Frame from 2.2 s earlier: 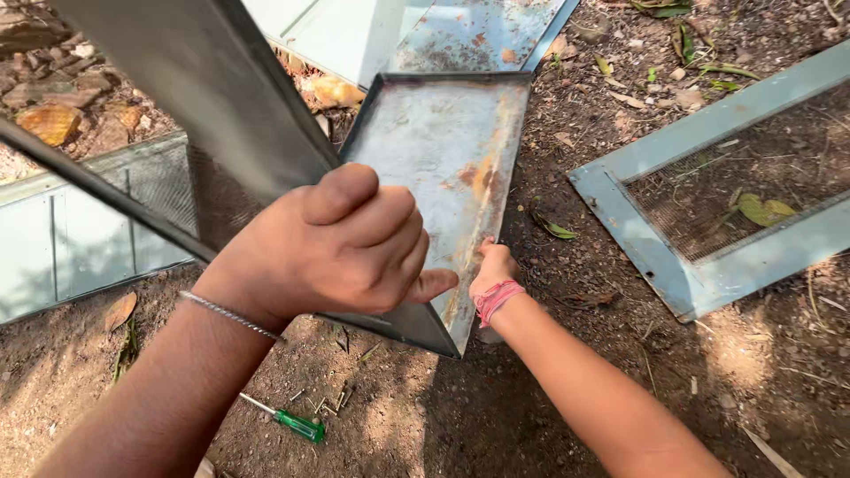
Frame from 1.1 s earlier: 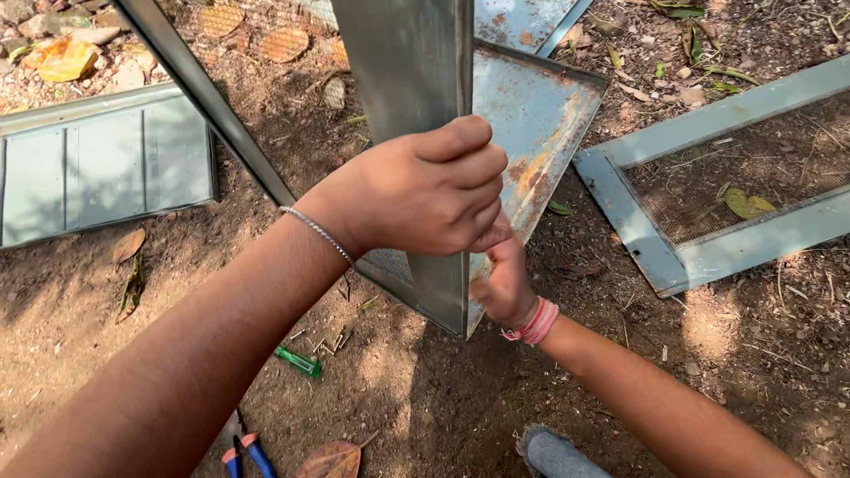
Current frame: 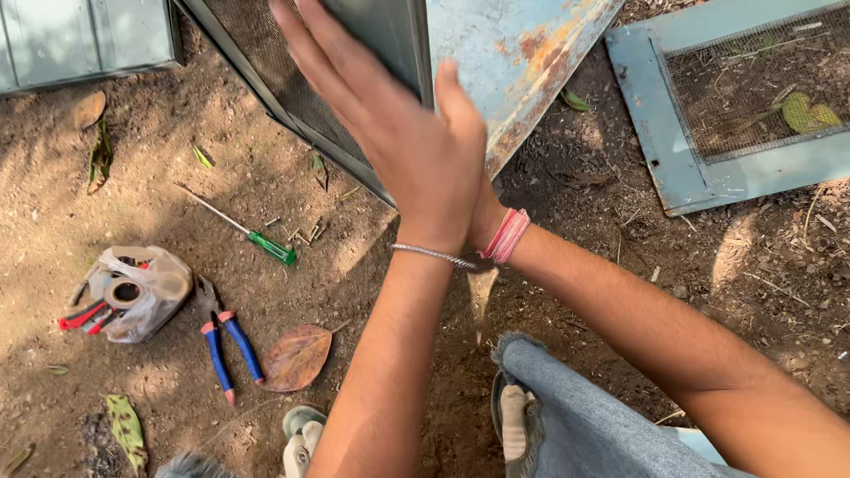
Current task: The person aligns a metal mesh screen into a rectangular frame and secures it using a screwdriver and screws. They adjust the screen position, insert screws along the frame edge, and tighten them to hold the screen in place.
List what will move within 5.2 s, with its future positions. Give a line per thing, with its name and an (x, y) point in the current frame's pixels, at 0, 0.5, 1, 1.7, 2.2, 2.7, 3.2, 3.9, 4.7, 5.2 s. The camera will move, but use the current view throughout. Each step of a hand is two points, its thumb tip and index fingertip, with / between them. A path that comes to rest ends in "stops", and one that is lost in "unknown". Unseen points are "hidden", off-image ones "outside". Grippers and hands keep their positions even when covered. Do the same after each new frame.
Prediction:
grey-green metal framed mesh screen panel: (299, 46) (302, 35) (189, 21) outside outside outside outside outside outside outside
rusty blue metal tray: (491, 53) (466, 65) (457, 62) (584, 17) (597, 20) outside (600, 2) stops
left hand: (434, 78)/(324, 41) (414, 153)/(321, 86) (370, 151)/(378, 174) (320, 42)/(290, 26) (343, 31)/(340, 31) (348, 41)/outside (354, 50)/outside (349, 44)/(347, 28) (352, 45)/(351, 45) (375, 54)/outside
right hand: (403, 182)/(409, 147) (544, 66)/(536, 79) (537, 94)/(537, 84) (575, 79)/(570, 65) (561, 85)/(554, 85) (484, 77)/(560, 71) (304, 88)/(330, 7) (392, 78)/(394, 48) (368, 137)/(397, 76) (375, 100)/(381, 91)

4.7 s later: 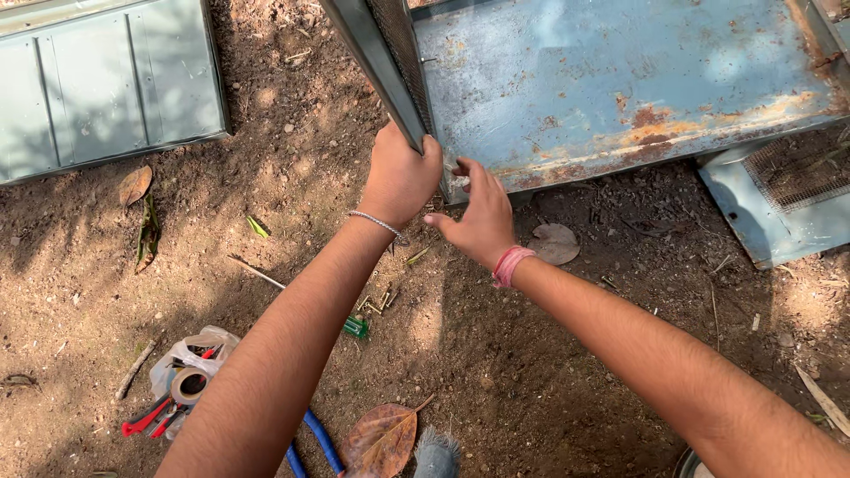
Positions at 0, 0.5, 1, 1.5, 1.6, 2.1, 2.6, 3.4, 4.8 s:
grey-green metal framed mesh screen panel: (388, 53) (415, 54) (427, 78) (449, 74) (451, 77) (461, 86) (461, 92) (467, 70) (477, 36)
small metal screw: hidden hidden hidden hidden hidden (379, 307) (387, 307) (399, 169) (434, 147)
left hand: (427, 137)/(423, 136) (452, 145)/(406, 75) (388, 232)/(389, 228) (348, 276)/(357, 277) (348, 276)/(348, 278) (374, 308)/(374, 298) (377, 313)/(377, 305) (397, 169)/(393, 168) (429, 144)/(427, 142)
right hand: (429, 217)/(460, 159) (427, 178)/(430, 168) (450, 186)/(443, 155) (451, 187)/(450, 182) (451, 187)/(451, 183) (451, 187)/(453, 187) (451, 187)/(453, 189) (453, 188)/(455, 188) (451, 189)/(452, 180)

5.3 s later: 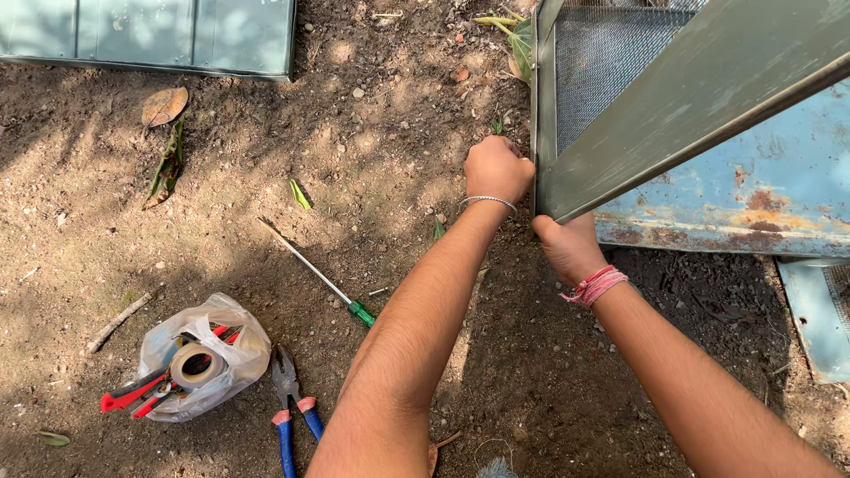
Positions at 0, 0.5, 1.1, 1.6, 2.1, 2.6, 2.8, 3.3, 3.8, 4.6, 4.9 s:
grey-green metal framed mesh screen panel: (637, 73) (638, 58) (649, 48) (650, 44) (664, 46) (671, 40) (668, 31) (657, 27) (670, 29) (656, 47) (641, 57)
left hand: (518, 164)/(518, 161) (522, 164)/(520, 163) (526, 158)/(515, 167) (519, 163)/(515, 163) (521, 164)/(524, 159) (519, 168)/(520, 162) (522, 170)/(520, 165) (514, 173)/(510, 176) (506, 171)/(507, 166) (517, 173)/(506, 184) (522, 168)/(514, 167)

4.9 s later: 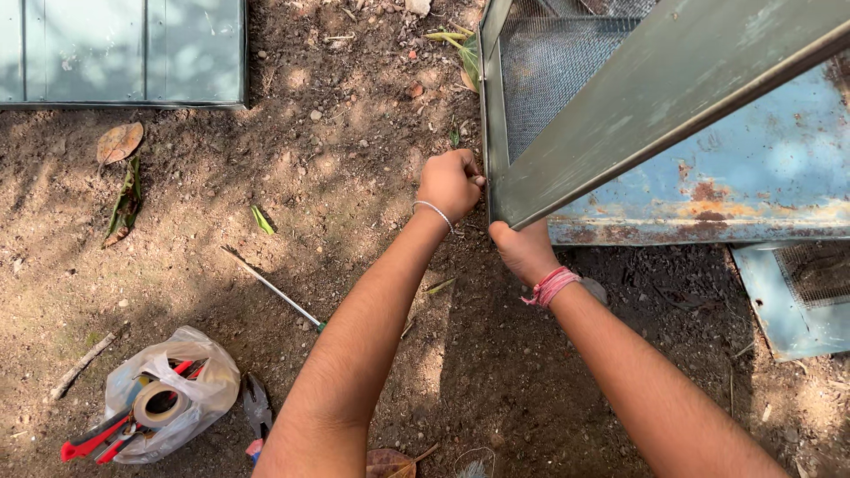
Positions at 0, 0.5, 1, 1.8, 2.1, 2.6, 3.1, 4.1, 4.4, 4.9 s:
grey-green metal framed mesh screen panel: (578, 66) (558, 96) (557, 95) (586, 66) (595, 48) (595, 45) (601, 44) (604, 38) (594, 37) (586, 36)
left hand: (480, 178)/(473, 177) (484, 166)/(474, 184) (476, 169)/(470, 174) (470, 179)/(469, 184) (470, 180)/(474, 174) (480, 169)/(478, 185) (474, 176)/(475, 174) (474, 175)/(463, 179) (468, 175)/(465, 166) (480, 174)/(478, 203)

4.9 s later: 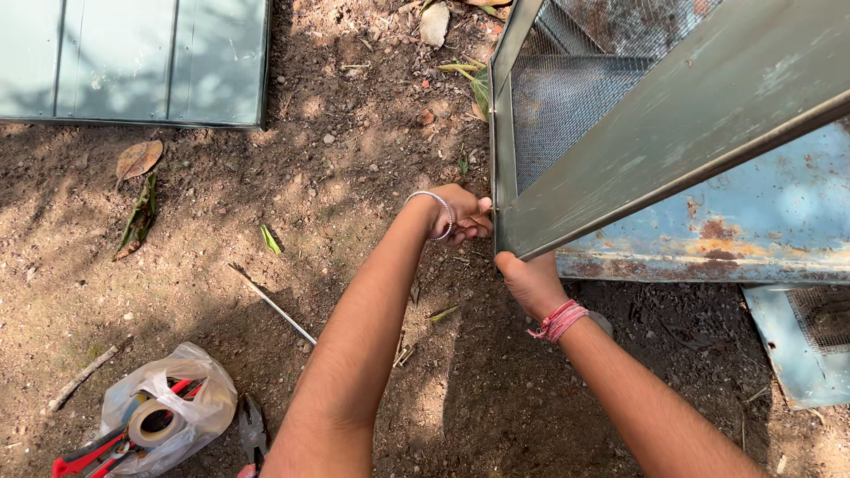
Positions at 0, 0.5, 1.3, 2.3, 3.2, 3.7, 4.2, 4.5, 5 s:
grey-green metal framed mesh screen panel: (604, 80) (604, 75) (606, 71) (614, 70) (610, 59) (612, 60) (592, 77) (587, 100) (585, 110)
green-handled screwdriver: (305, 333) (305, 333) (305, 333) (305, 333) (305, 333) (305, 333) (305, 333) (305, 333) (329, 291)
left hand: (493, 204)/(491, 232) (484, 210)/(476, 215) (484, 206)/(479, 223) (478, 213)/(477, 210) (485, 217)/(475, 220) (477, 217)/(484, 213) (482, 227)/(459, 207) (329, 293)/(293, 290) (331, 277)/(329, 266)

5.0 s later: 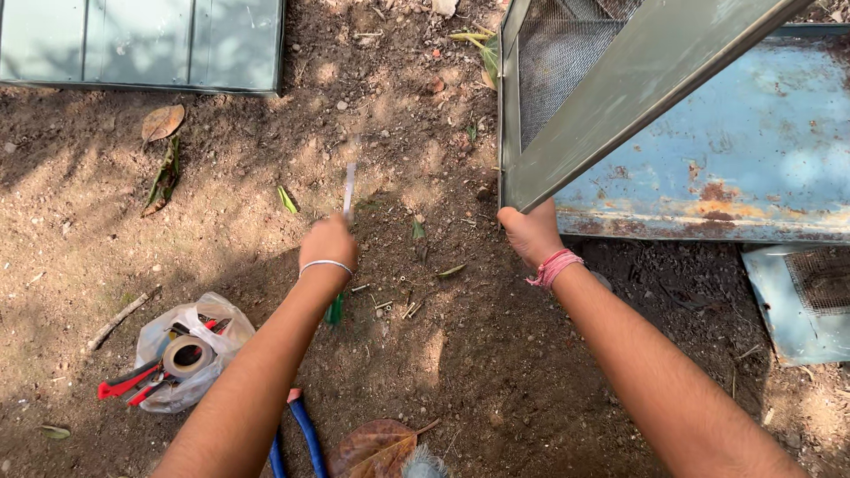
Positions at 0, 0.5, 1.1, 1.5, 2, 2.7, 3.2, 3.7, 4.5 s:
grey-green metal framed mesh screen panel: (584, 66) (580, 58) (580, 64) (577, 66) (575, 63) (576, 59) (572, 51) (575, 51) (579, 42)
green-handled screwdriver: (341, 239) (375, 198) (377, 198) (380, 201) (376, 155) (377, 146) (383, 135) (373, 139) (382, 142)
left hand: (342, 235)/(341, 227) (382, 205)/(387, 199) (387, 207)/(391, 202) (388, 210)/(394, 206) (384, 169)/(386, 171) (406, 160)/(396, 160) (419, 145)/(410, 156) (418, 158)/(407, 157) (428, 153)/(429, 158)

